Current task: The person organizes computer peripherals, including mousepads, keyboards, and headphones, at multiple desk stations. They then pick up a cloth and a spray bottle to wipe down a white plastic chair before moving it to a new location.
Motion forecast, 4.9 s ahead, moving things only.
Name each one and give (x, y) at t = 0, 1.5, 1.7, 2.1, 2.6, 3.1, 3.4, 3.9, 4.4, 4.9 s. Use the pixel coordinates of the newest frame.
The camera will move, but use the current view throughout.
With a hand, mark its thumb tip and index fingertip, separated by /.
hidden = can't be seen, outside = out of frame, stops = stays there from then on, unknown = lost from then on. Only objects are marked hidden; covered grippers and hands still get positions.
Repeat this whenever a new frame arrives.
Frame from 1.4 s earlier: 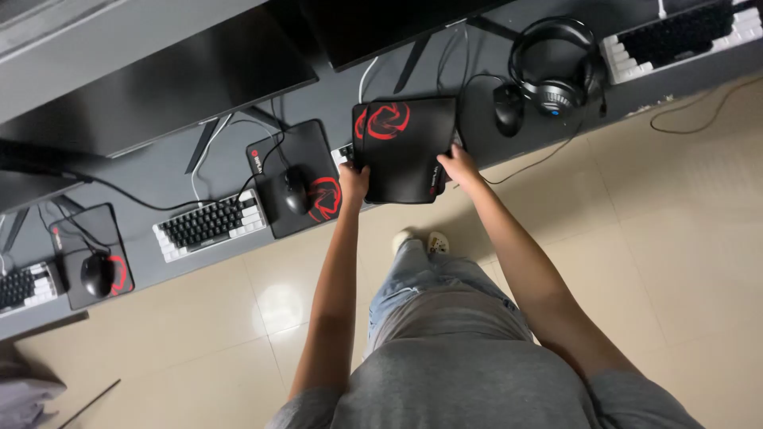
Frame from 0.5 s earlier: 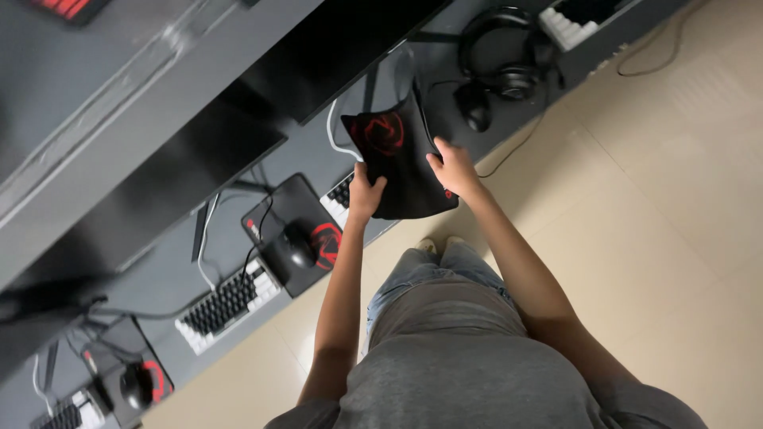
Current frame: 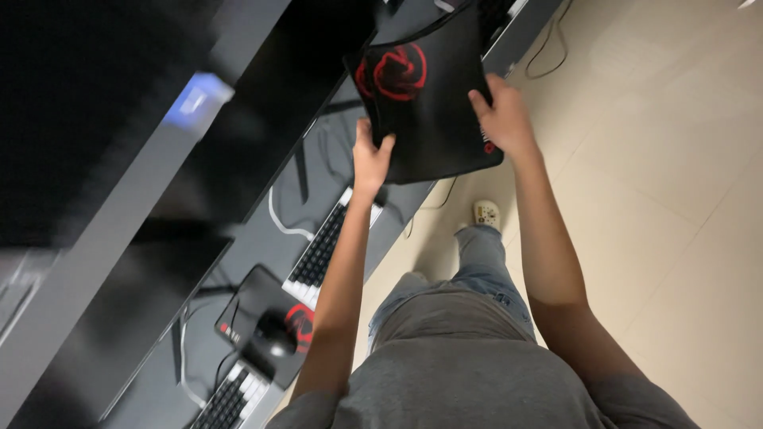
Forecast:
stack of black mousepads with red logos: (427, 101) (481, 40) stops
black over-ear headset: hidden (405, 108) (402, 117) (411, 117) (450, 155) (488, 157) (513, 93) outside outside outside
left hand: (390, 134)/(375, 123) (401, 139)/(386, 133) (424, 139)/(390, 140) (438, 138)/(398, 141) (486, 188)/(436, 192) (527, 203)/(463, 201) (560, 176)/(465, 181) outside outside outside
right hand: (471, 93)/(483, 90) (454, 106)/(435, 72) (440, 127)/(422, 92) (436, 128)/(429, 99) (492, 183)/(483, 126) (536, 187)/(529, 123) (587, 145)/(589, 35) outside outside outside

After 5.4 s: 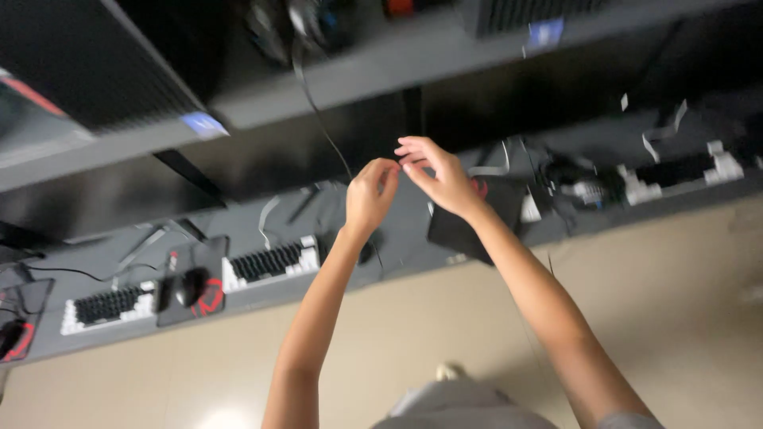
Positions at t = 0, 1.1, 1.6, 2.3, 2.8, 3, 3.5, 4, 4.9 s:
black mousepad with red logo: hidden (475, 209) (445, 217) (409, 241) (383, 217) (382, 211) (398, 233) (389, 227) (380, 225)
black wired mouse: (368, 247) (368, 247) (368, 247) (360, 237) (364, 246) (364, 246) (349, 231) (384, 247) (388, 247)
left hand: (394, 172)/(392, 167) (445, 246)/(448, 250) (421, 246)/(416, 228) (371, 244)/(366, 221) (374, 265)/(365, 230) (368, 262)/(359, 230) (355, 231)/(336, 213) (389, 257)/(373, 228) (401, 254)/(378, 226)
right hand: (406, 167)/(403, 140) (488, 239)/(489, 241) (480, 231)/(463, 241) (435, 251)/(442, 248) (421, 213)/(420, 205) (413, 207)/(409, 194) (416, 260)/(423, 252) (410, 259)/(411, 266) (423, 263)/(427, 256)

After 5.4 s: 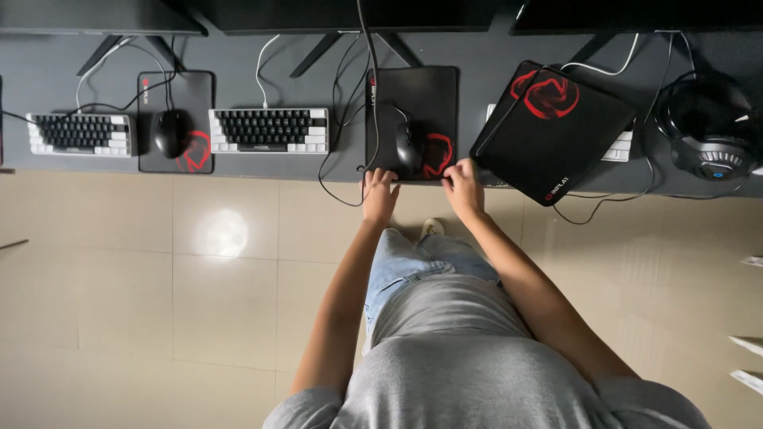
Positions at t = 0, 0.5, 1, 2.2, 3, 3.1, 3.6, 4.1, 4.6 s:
black and white keyboard: (269, 130) (269, 130) (269, 130) (252, 133) (270, 136) (272, 137) (290, 137) (296, 137) (296, 134)
left hand: (399, 186)/(394, 177) (397, 185)/(394, 182) (394, 185)/(393, 184) (263, 150)/(257, 139) (242, 145)/(207, 133) (242, 145)/(211, 133) (257, 149)/(229, 134) (258, 147)/(231, 131) (263, 147)/(237, 129)
right hand: (447, 178)/(449, 174) (434, 187)/(438, 184) (433, 188)/(435, 184) (310, 157)/(315, 150) (314, 148)/(336, 144) (317, 150)/(340, 147) (336, 150)/(356, 147) (358, 111)/(366, 104) (349, 139)/(359, 128)

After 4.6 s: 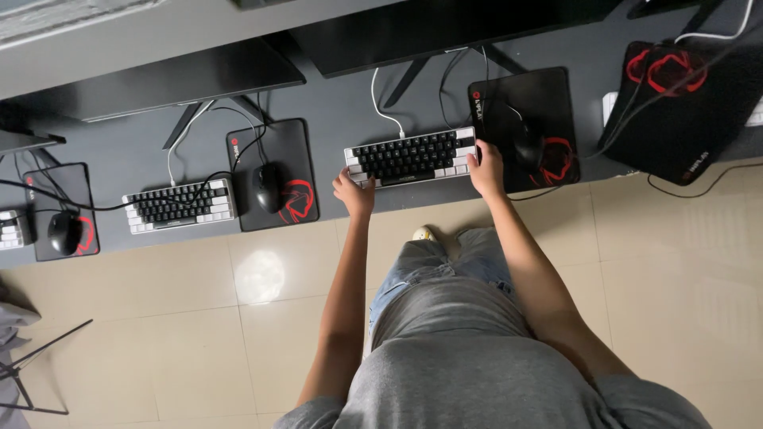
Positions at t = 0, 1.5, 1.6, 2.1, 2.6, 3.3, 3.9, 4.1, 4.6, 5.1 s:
stack of black mousepads with red logos: (680, 111) (680, 111) (680, 111) (680, 111) (679, 95) (682, 114) stops
left hand: (373, 179)/(346, 167) (515, 189)/(514, 172) (528, 194)/(531, 181) (606, 199)/(609, 189) (643, 133)/(650, 103) outside outside outside outside outside
right hand: (468, 152)/(478, 139) (524, 172)/(532, 134) (533, 188)/(532, 156) (618, 195)/(607, 180) (700, 152)/(723, 140) outside outside outside outside outside

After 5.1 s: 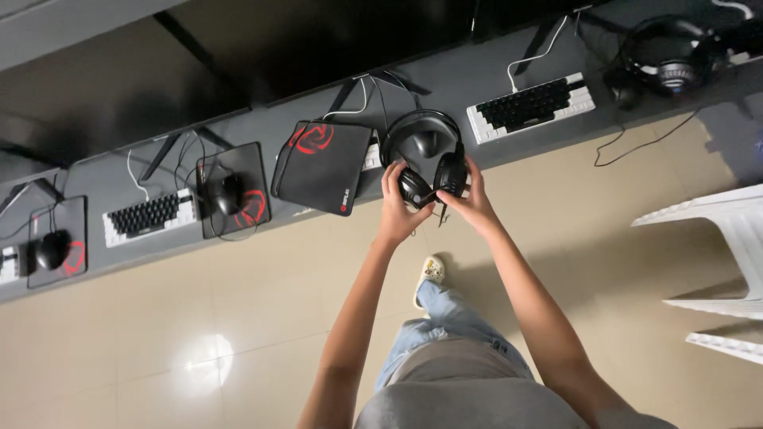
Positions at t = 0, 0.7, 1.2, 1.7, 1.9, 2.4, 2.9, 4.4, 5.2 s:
stack of black mousepads with red logos: (322, 167) (322, 167) (322, 167) (322, 167) (322, 167) (322, 167) (322, 167) (400, 162) (602, 143)
black over-ear headset: (424, 161) (438, 94) outside outside outside outside hidden hidden hidden
left hand: (431, 204)/(402, 162) (449, 197)/(386, 127) outside outside outside outside (294, 149)/(295, 139) (376, 180)/(372, 166) (564, 170)/(556, 162)
right hand: (440, 195)/(467, 153) (470, 173)/(526, 92) outside outside outside outside (359, 147)/(358, 140) (418, 141)/(429, 145) (630, 127)/(637, 134)

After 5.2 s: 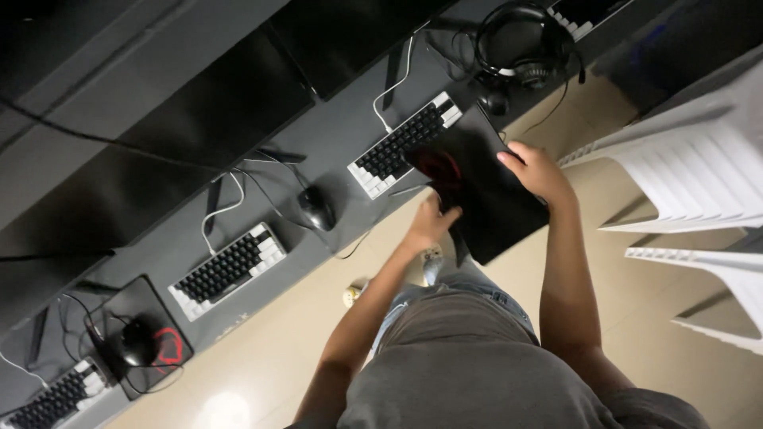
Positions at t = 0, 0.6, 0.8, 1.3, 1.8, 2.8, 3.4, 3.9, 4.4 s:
stack of black mousepads with red logos: (479, 185) (415, 141) (415, 146) (433, 132) (418, 148) (410, 136) stops
black mousepad with red logo: hidden hidden hidden hidden hidden (413, 143) (376, 178) (338, 183) (271, 197)
black wired mouse: (316, 207) (316, 207) (316, 207) (316, 207) (316, 207) (316, 207) (316, 207) (296, 210) (230, 244)
left hand: (457, 210)/(448, 200) (382, 153)/(360, 137) (382, 157)/(364, 141) (394, 121)/(389, 116) (378, 164)/(366, 148) (384, 163)/(381, 159) (340, 169)/(337, 162) (322, 222)/(291, 197) (252, 240)/(219, 235)
right hand: (499, 159)/(509, 160) (458, 132)/(460, 121) (457, 132)/(461, 106) (475, 99)/(481, 74) (450, 144)/(450, 125) (426, 143)/(412, 110) (366, 170)/(365, 159) (316, 160)/(329, 158) (272, 171)/(276, 166)

